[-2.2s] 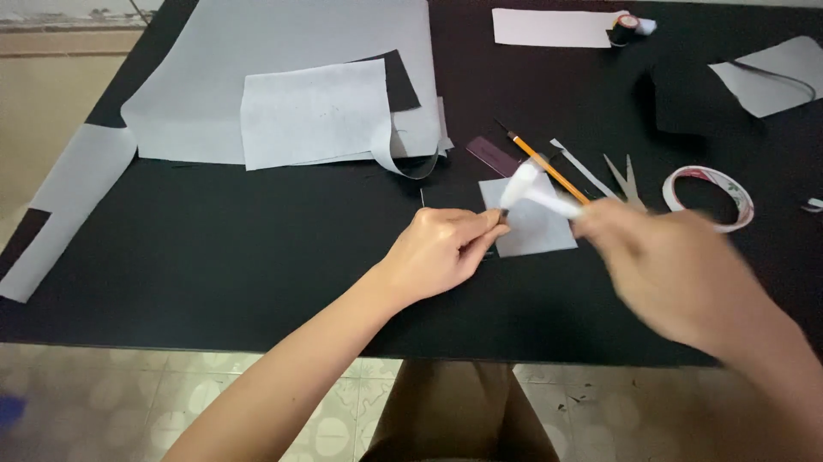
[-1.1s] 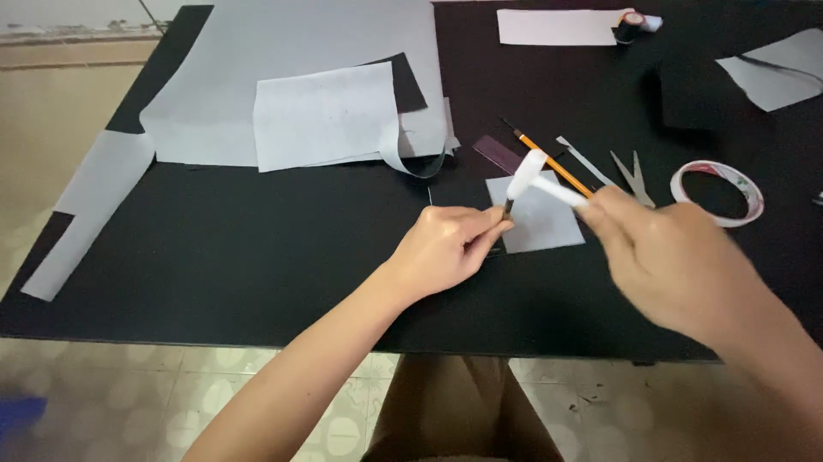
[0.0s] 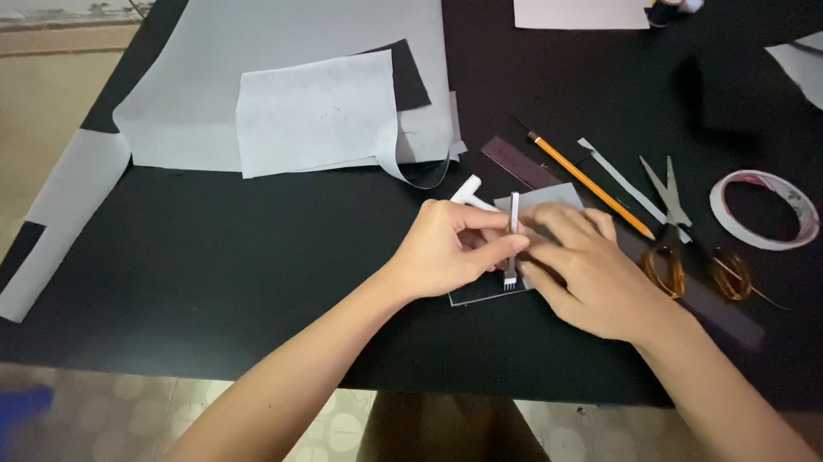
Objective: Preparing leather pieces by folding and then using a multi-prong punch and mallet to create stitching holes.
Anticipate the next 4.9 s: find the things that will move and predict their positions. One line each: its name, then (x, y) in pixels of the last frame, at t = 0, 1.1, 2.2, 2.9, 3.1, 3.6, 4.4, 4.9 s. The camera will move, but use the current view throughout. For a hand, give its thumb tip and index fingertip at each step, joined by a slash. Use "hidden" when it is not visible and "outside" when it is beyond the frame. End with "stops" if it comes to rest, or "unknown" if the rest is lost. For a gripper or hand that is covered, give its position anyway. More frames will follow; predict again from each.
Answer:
white mallet: (498, 213) (497, 213) (498, 213) (505, 220) (509, 215) (634, 197) (650, 191) (612, 211)
metal multi-prong punch: (513, 239) (500, 238) (507, 252) (516, 260) stops
left hand: (522, 242)/(530, 225) (511, 240)/(521, 232) (518, 258)/(509, 268) (522, 278)/(514, 279) (513, 272)/(522, 263) (522, 281)/(520, 275) (523, 284)/(526, 273) (521, 282)/(525, 270)
right hand: (526, 269)/(526, 272) (520, 280)/(501, 247) (521, 281)/(507, 254) (527, 258)/(512, 202) (526, 236)/(520, 218) (669, 240)/(650, 208) (694, 237)/(669, 216) (661, 256)/(642, 233)

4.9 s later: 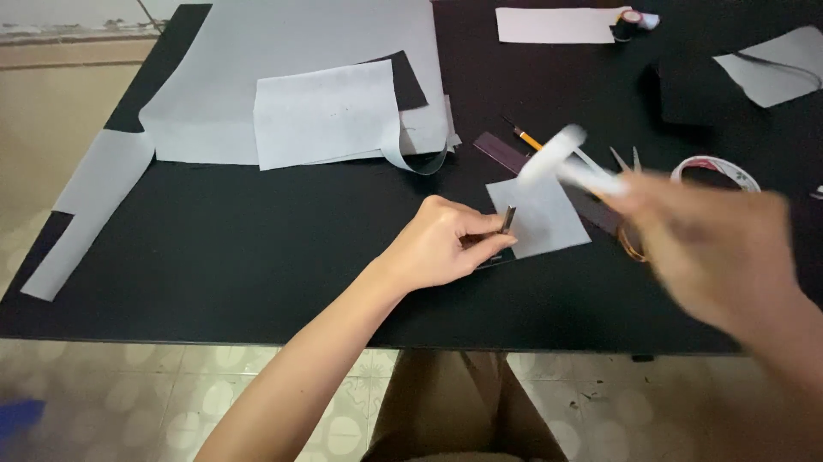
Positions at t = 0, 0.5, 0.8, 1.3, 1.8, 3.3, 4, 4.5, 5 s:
white mallet: (585, 177) (566, 180) (530, 177) (513, 197) (514, 194) (519, 190) (563, 190) (580, 188) (572, 186)
metal multi-prong punch: (505, 225) (507, 224) (497, 214) (487, 204) (488, 211) (504, 217) (512, 225) stops
left hand: (513, 244)/(516, 235) (514, 240)/(492, 246) (504, 218)/(510, 198) (493, 202)/(499, 194) (495, 211)/(501, 202) (506, 226)/(510, 222) (515, 242)/(513, 236) (512, 240)/(513, 227) (517, 239)/(503, 239)
right hand: (626, 211)/(610, 193) (592, 211)/(576, 195) (541, 211)/(520, 210) (509, 239)/(508, 235) (508, 235)/(503, 225) (511, 239)/(514, 225) (602, 213)/(596, 230) (618, 222)/(605, 221) (618, 223)/(604, 225)

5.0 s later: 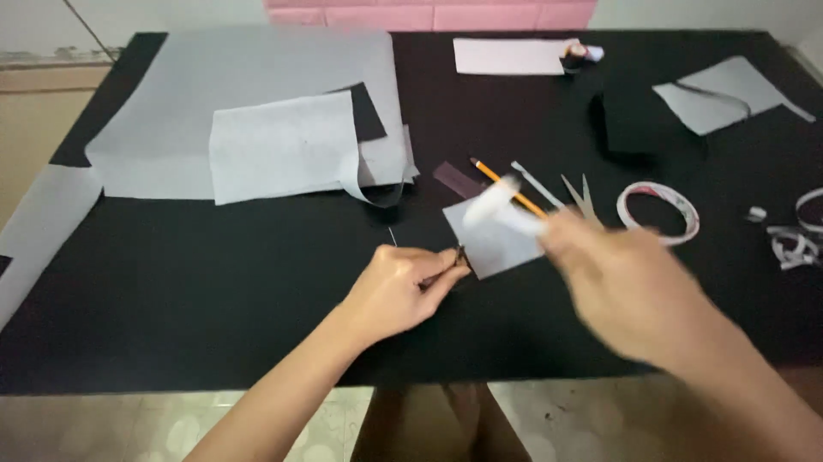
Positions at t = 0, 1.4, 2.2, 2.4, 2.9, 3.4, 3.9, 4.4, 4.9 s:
white mallet: (517, 219) (461, 221) (457, 224) (456, 223) (456, 223) (456, 223) (458, 223) (458, 223) (515, 209)
metal multi-prong punch: (459, 258) (447, 250) (435, 248) (434, 248) (431, 247) (440, 250) (455, 261) (445, 257) (445, 260)
left hand: (467, 271)/(455, 271) (452, 256)/(455, 261) (439, 247)/(446, 245) (438, 246)/(445, 245) (435, 245)/(443, 244) (443, 254)/(449, 248) (452, 271)/(454, 272) (447, 261)/(448, 265) (455, 271)/(451, 269)
right hand: (559, 255)/(548, 257) (466, 255)/(467, 249) (458, 246)/(448, 235) (458, 246)/(448, 236) (457, 244)/(447, 236) (458, 249)/(456, 243) (463, 250)/(446, 239) (456, 248)/(448, 238) (538, 229)/(513, 200)

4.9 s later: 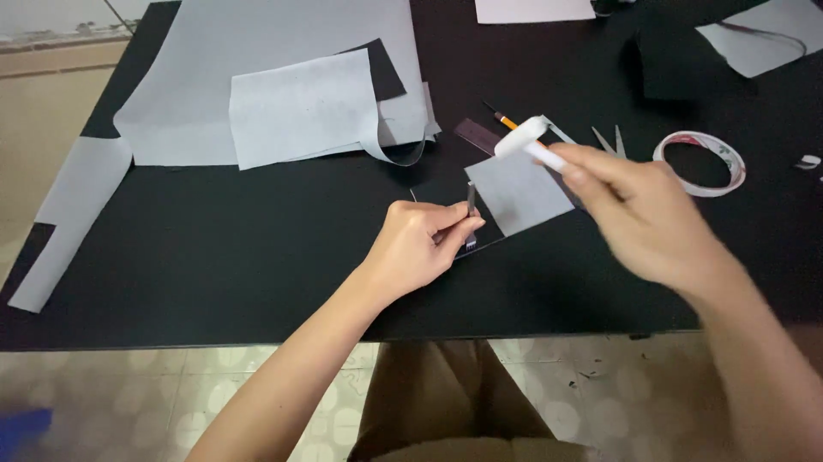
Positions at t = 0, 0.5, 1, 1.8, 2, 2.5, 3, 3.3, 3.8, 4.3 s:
white mallet: (545, 155) (508, 181) (517, 184) (475, 182) stops
metal multi-prong punch: (471, 213) (473, 215) (476, 215) (446, 194) (446, 195) (452, 205) (451, 205) (449, 204) (453, 206) (471, 219)
left hand: (481, 224)/(476, 223) (483, 227)/(466, 235) (484, 230)/(475, 233) (451, 192)/(458, 190) (451, 191)/(458, 192) (457, 204)/(462, 196) (457, 205)/(461, 193) (457, 205)/(462, 196) (458, 208)/(460, 194) (471, 226)/(469, 235)
right hand: (571, 174)/(543, 147) (536, 191)/(507, 193) (550, 195)/(515, 180) (474, 203)/(464, 199) (472, 203)/(466, 204) (475, 204)/(464, 194) (474, 202)/(466, 194) (475, 202)/(466, 195) stops

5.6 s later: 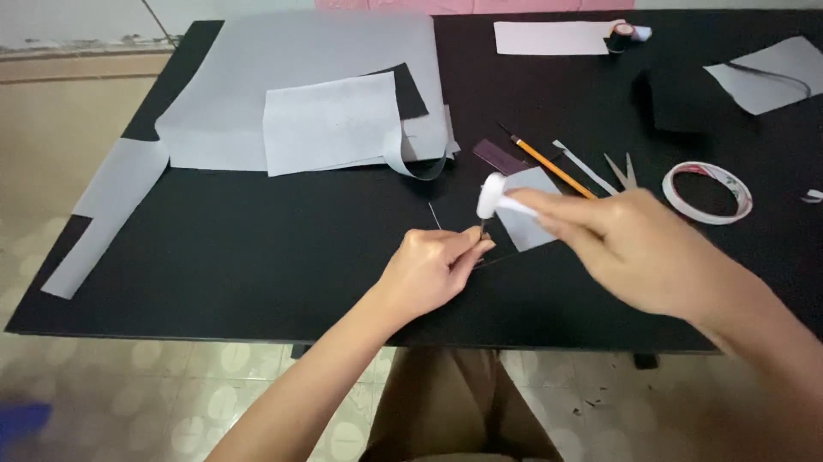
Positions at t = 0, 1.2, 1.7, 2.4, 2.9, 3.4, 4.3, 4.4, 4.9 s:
white mallet: (517, 205) (483, 198) (483, 196) (480, 194) (482, 194) (483, 195) (538, 171) (519, 197) (511, 194)
metal multi-prong punch: (481, 234) (453, 208) (459, 222) (463, 224) (465, 226) (468, 224) (477, 231) stops
left hand: (488, 246)/(481, 243) (456, 204)/(466, 206) (463, 221)/(466, 213) (466, 224)/(470, 215) (469, 231)/(473, 219) (471, 228)/(474, 216) (479, 244)/(469, 247) (481, 244)/(475, 238) (480, 245)/(465, 253)
right hand: (553, 226)/(508, 191) (489, 213)/(473, 209) (489, 212)/(475, 207) (488, 214)/(481, 211) (491, 215)/(477, 206) (491, 216)/(479, 210) (562, 193)/(529, 173) (556, 210)/(534, 201) (545, 208)/(522, 194)

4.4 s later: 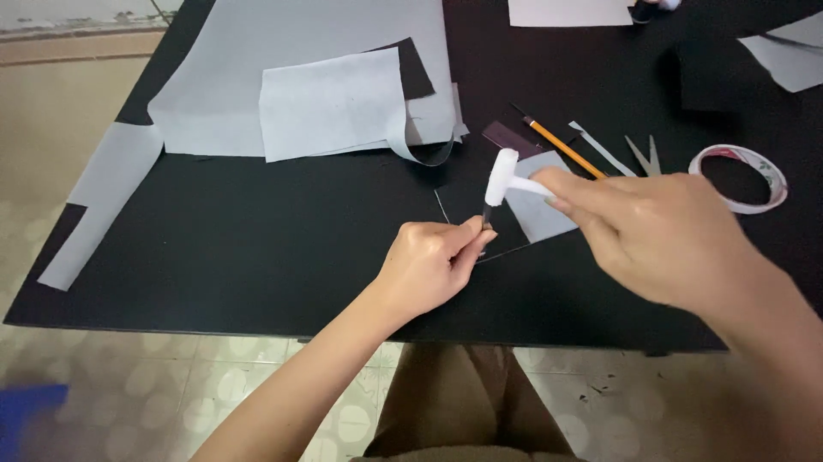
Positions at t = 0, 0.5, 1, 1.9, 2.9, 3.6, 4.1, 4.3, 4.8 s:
white mallet: (530, 186) (521, 183) (516, 164) (494, 192) stops
metal multi-prong punch: (485, 223) (484, 223) (477, 221) (456, 215) (456, 217) (458, 217) (461, 216) (466, 218) (477, 223)
left hand: (488, 236)/(481, 229) (486, 238)/(471, 246) (485, 231)/(459, 253) (461, 214)/(466, 211) (462, 217)/(467, 212) (461, 217)/(468, 212) (465, 222)/(468, 208) (470, 226)/(470, 213) (478, 235)/(481, 236)
right hand: (570, 201)/(546, 191) (559, 198)/(533, 183) (534, 188)/(514, 147) (492, 213)/(473, 211) (494, 210)/(475, 205) stops

